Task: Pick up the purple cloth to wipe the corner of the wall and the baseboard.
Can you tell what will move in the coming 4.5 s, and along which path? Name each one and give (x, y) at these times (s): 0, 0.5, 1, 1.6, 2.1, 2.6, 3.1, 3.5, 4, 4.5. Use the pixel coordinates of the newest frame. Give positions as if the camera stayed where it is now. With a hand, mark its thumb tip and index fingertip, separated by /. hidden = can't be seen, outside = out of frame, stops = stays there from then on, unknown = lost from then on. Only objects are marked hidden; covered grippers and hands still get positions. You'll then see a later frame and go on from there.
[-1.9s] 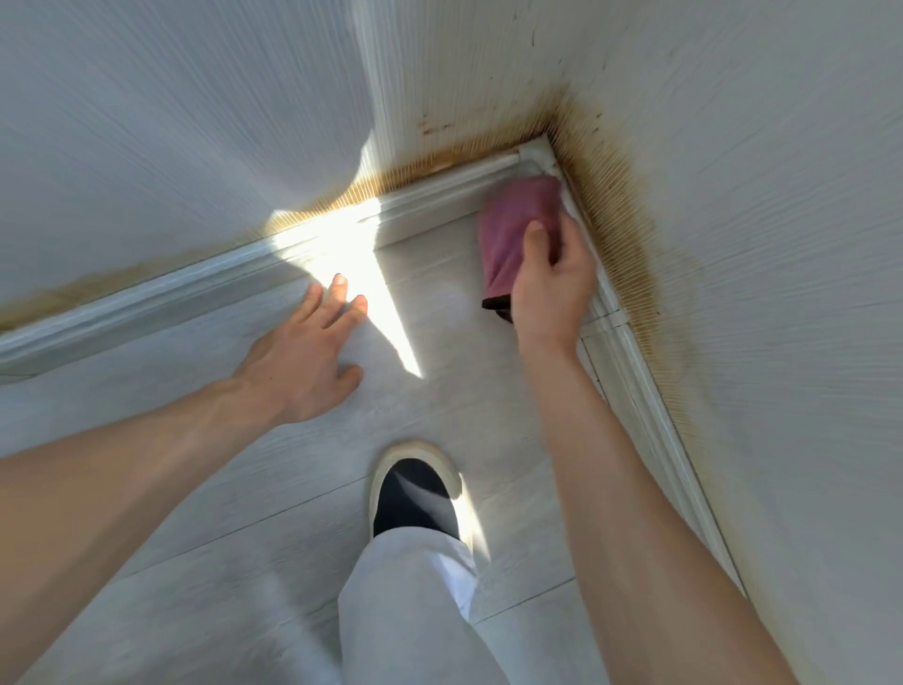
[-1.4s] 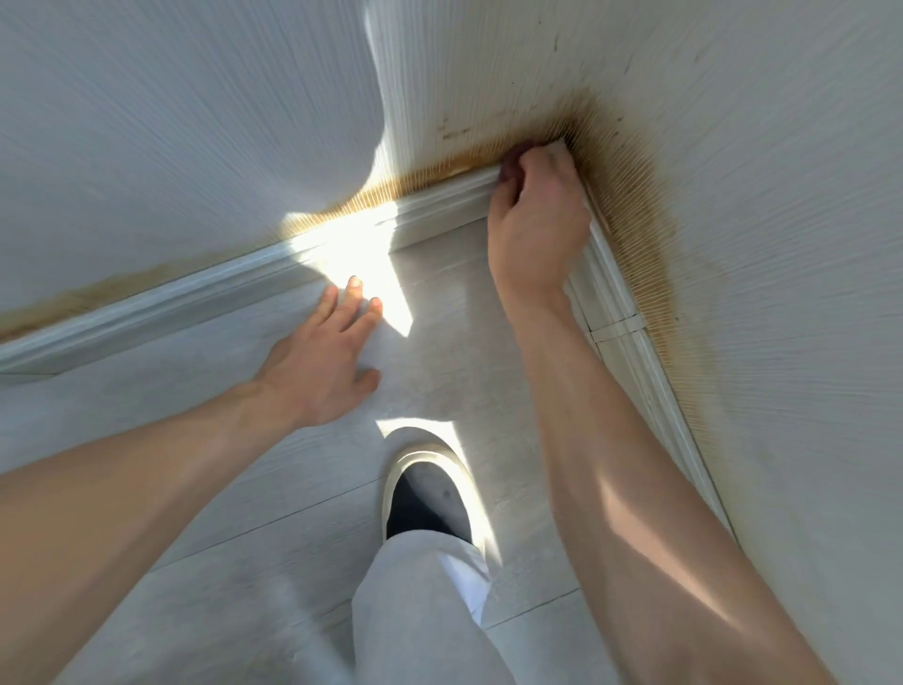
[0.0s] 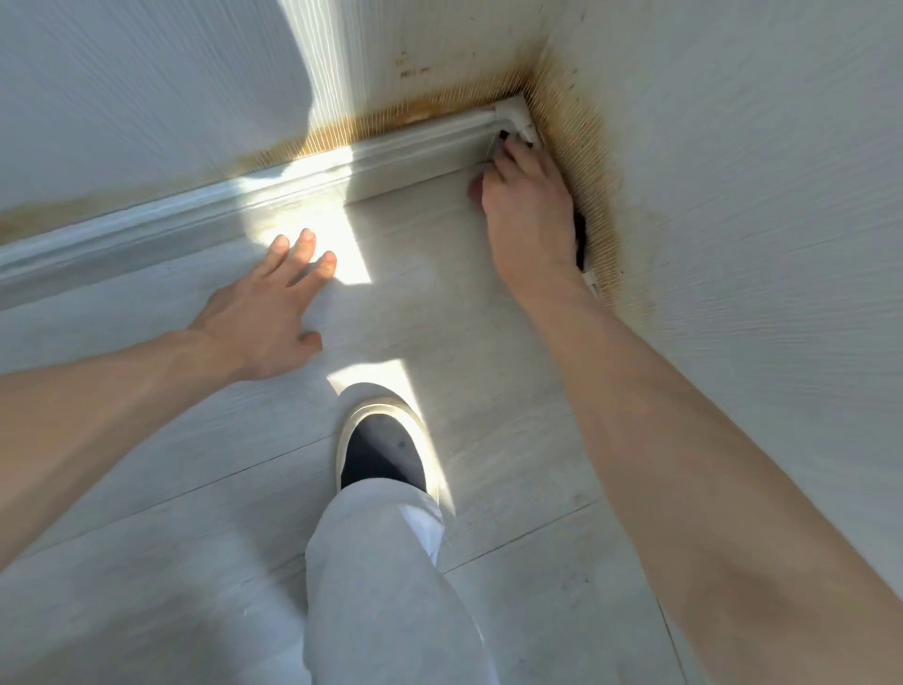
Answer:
purple cloth with black trim: (480, 189) (491, 126) (493, 162) (485, 200) (475, 195) (468, 204) (465, 193) (456, 202) (468, 207) (163, 360)
left hand: (314, 329)/(328, 248) (312, 331)/(329, 248) (310, 333)/(328, 245) (318, 335)/(325, 244) (317, 326)/(322, 246) (316, 325)/(323, 245) (315, 327)/(325, 247) (315, 327)/(325, 247) (185, 308)/(228, 258) (18, 257)/(106, 222)
right hand: (503, 194)/(505, 186) (517, 146)/(513, 125) (529, 199)/(518, 159) (515, 199)/(525, 184) (510, 182)/(497, 169) (501, 241)/(480, 184) (484, 218)/(482, 152) (470, 235)/(489, 171) (483, 240)/(498, 181) (208, 355)/(141, 337)

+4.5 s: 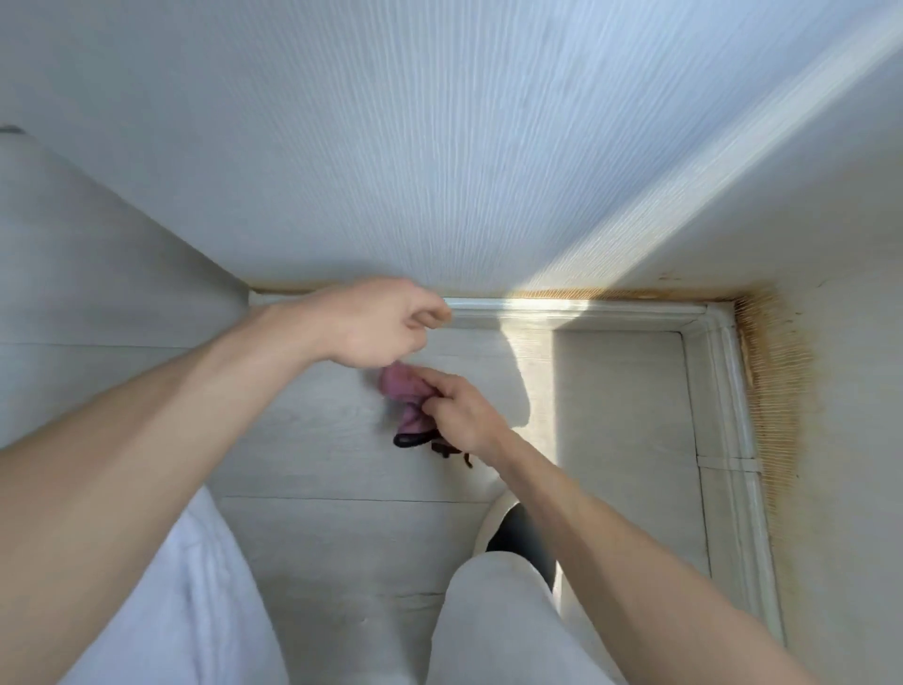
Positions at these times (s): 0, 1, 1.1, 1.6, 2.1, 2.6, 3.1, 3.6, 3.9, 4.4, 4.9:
purple cloth with black trim: (411, 403) hidden hidden hidden outside hidden hidden hidden hidden hidden hidden

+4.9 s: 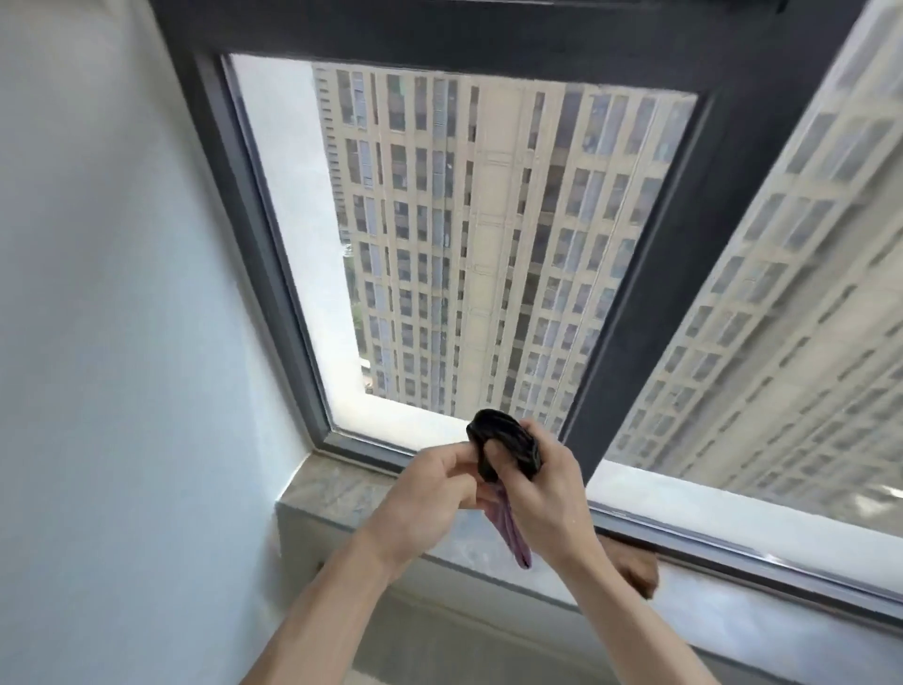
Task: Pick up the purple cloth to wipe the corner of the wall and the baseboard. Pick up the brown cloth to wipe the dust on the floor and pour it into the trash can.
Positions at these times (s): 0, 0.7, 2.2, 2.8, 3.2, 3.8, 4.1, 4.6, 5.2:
purple cloth with black trim: (506, 459) (731, 547) (712, 607) (712, 607) (712, 607) (712, 607) (712, 607) hidden hidden
brown cloth: (634, 568) (634, 568) (627, 562) (686, 585) outside outside outside outside outside
left hand: (472, 492)/(510, 481) (738, 541)/(801, 562) (604, 550)/(576, 543) (676, 596)/(660, 578) outside outside outside outside outside
right hand: (494, 446)/(493, 447) (777, 487)/(775, 516) (717, 611)/(722, 601) (725, 647)/(717, 643) outside outside outside outside outside

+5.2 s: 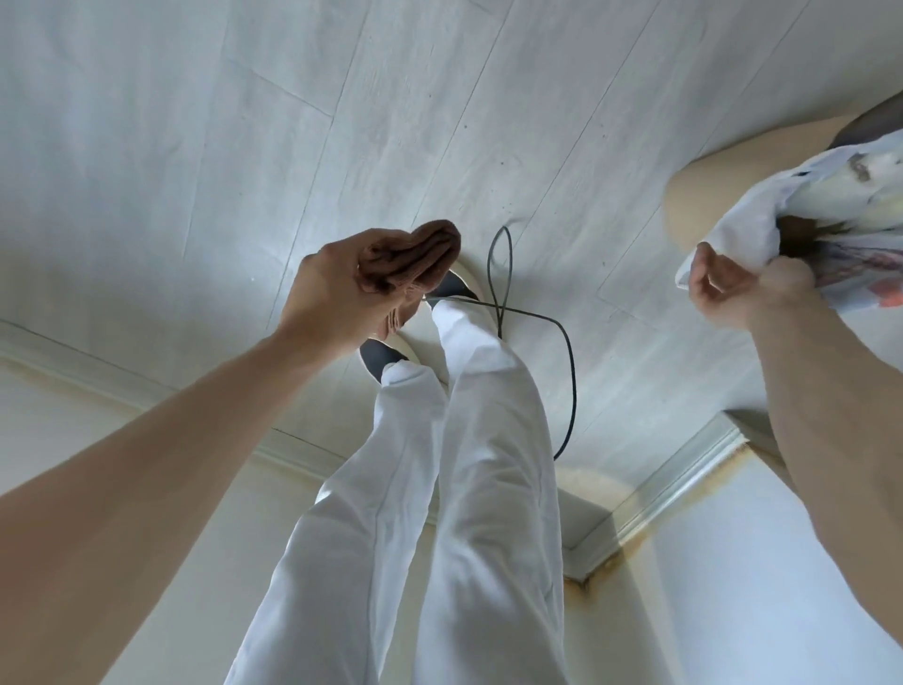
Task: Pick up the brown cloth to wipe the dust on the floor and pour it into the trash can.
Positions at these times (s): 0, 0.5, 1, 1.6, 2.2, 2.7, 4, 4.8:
brown cloth: (411, 264) (259, 287) outside outside outside outside outside outside
tan trash can with white bag liner: (804, 212) (737, 160) outside outside outside outside outside outside
left hand: (422, 274)/(427, 258) (273, 302)/(275, 273) outside outside outside outside outside outside
right hand: (765, 265)/(719, 256) (688, 240)/(666, 216) (430, 122)/(412, 145) outside outside outside outside outside

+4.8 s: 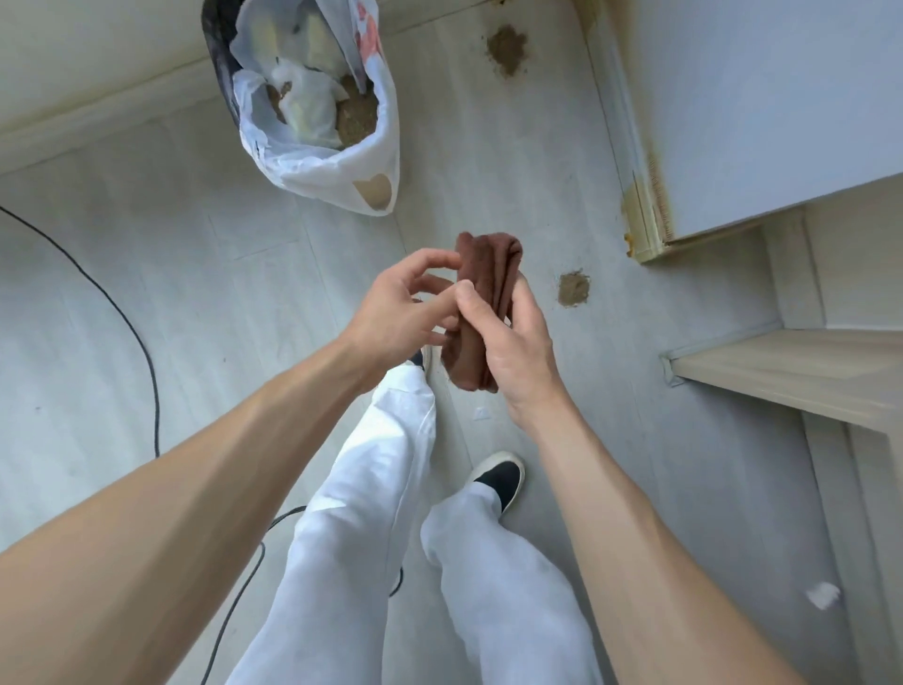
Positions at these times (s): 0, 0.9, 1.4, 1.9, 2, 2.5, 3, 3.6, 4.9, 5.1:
brown cloth: (483, 301) (448, 281) (501, 293) (440, 340) (432, 348) (506, 284) (528, 245) (522, 187) (546, 160) (545, 234)
left hand: (471, 283)/(472, 266) (440, 247)/(448, 256) (431, 261)/(434, 258) (392, 263)/(399, 257) (385, 267)/(391, 261) (396, 266)/(403, 259) (405, 260)/(411, 254) (441, 254)/(435, 213) stops
right hand: (465, 285)/(471, 268) (469, 263)/(439, 266) (491, 281)/(495, 276) (435, 342)/(449, 342) (432, 360)/(441, 349) (501, 289)/(518, 278) (527, 256)/(542, 242) (529, 191)/(535, 175) (557, 167)/(550, 158) (561, 236)/(545, 230)

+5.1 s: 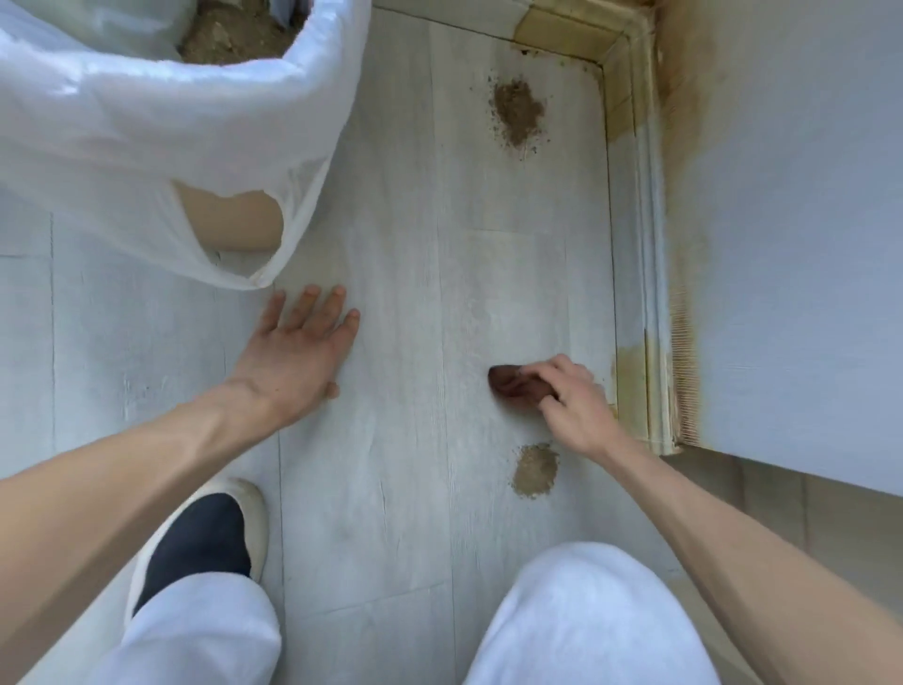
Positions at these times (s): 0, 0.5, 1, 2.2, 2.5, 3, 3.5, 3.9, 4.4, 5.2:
brown cloth: (519, 383) (473, 200) (438, 394) (135, 391) (379, 379) (472, 407) (469, 414) (547, 379) (535, 362) (510, 416)
left hand: (335, 372)/(350, 296) (274, 398)/(288, 358) (154, 412)/(179, 376) (1, 430)/(1, 380) (337, 471)/(350, 430) (439, 509)/(446, 437) (441, 492)/(450, 424) (502, 420)/(514, 388) (418, 361)/(424, 348) (423, 372)/(441, 367)
right hand: (546, 396)/(518, 374) (472, 206)/(468, 185) (467, 388)/(432, 393) (145, 426)/(142, 431) (389, 409)/(373, 414) (479, 437)/(449, 433) (497, 426)/(468, 400) (571, 389)/(561, 364) (557, 384)/(549, 363) (544, 411)/(519, 395)

